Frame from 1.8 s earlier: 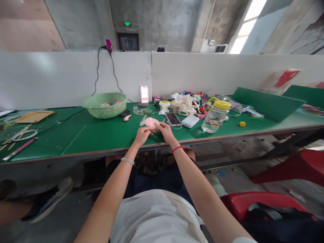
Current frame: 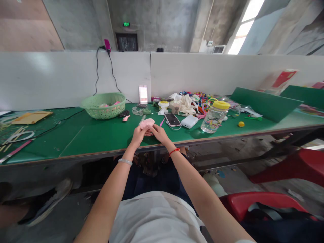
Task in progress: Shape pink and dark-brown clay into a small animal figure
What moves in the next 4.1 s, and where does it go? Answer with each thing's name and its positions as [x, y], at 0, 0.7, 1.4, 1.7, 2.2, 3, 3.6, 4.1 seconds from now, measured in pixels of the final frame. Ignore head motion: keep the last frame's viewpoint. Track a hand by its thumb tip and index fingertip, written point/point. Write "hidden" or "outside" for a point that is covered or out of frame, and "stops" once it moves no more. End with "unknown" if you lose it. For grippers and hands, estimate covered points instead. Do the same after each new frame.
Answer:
right hand: [148, 126]/[147, 128] [148, 127]/[148, 119] [148, 128]/[147, 120] [148, 127]/[150, 116] [146, 130]/[148, 119] [146, 128]/[148, 121] stops

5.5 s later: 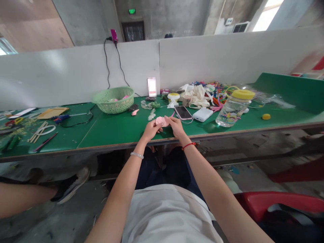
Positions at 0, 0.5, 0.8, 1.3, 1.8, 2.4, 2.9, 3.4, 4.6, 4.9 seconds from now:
left hand: [165, 122]/[163, 124] [163, 123]/[162, 123] [163, 121]/[161, 123] [158, 116]/[159, 119] [160, 120]/[160, 117] [157, 118]/[158, 119] [165, 125]/[160, 114] [165, 126]/[161, 116] [165, 125]/[162, 116] [164, 123]/[161, 116]

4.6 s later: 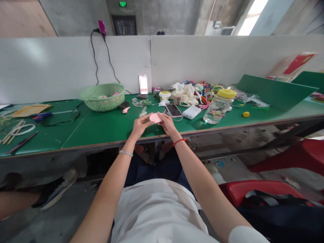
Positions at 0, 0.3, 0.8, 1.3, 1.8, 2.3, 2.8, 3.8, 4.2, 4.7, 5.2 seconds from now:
left hand: [155, 122]/[153, 114] [154, 120]/[152, 114] [147, 113]/[152, 120] [148, 114]/[151, 121] [149, 115]/[150, 122] [148, 115]/[151, 122] [149, 125]/[153, 125] [150, 126]/[157, 125] [150, 127]/[157, 126] [152, 128]/[160, 127] [152, 128]/[159, 127]
right hand: [157, 112]/[156, 117] [157, 113]/[156, 116] [156, 113]/[158, 116] [154, 115]/[157, 116] [152, 116]/[156, 119] [153, 115]/[157, 118] [152, 116]/[156, 120] [154, 114]/[158, 121] [153, 117]/[155, 121] [156, 117]/[157, 122] [155, 119]/[156, 123]

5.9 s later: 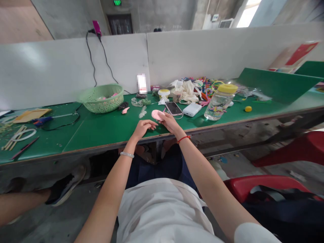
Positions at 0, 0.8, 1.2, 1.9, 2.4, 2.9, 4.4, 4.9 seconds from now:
left hand: [151, 126]/[157, 126] [151, 126]/[156, 127] [153, 120]/[155, 125] [156, 120]/[155, 125] [157, 123]/[157, 126] [151, 124]/[155, 126] stops
right hand: [158, 112]/[156, 116] [154, 119]/[157, 121] [155, 118]/[157, 122] [155, 117]/[157, 122] [159, 112]/[158, 116] [157, 114]/[158, 117] stops

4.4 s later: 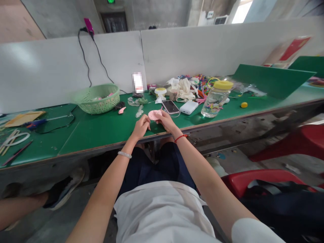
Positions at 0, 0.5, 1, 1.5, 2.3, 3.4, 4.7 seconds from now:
left hand: [148, 124]/[149, 123] [148, 124]/[150, 122] [148, 123]/[151, 118] [153, 118]/[150, 114] [150, 116]/[149, 120] [152, 119]/[150, 122] [149, 117]/[149, 120]
right hand: [153, 113]/[155, 115] [152, 115]/[153, 117] [152, 115]/[154, 117] [154, 113]/[154, 118] [157, 108]/[155, 118] [156, 110]/[155, 117] [154, 112]/[156, 118]

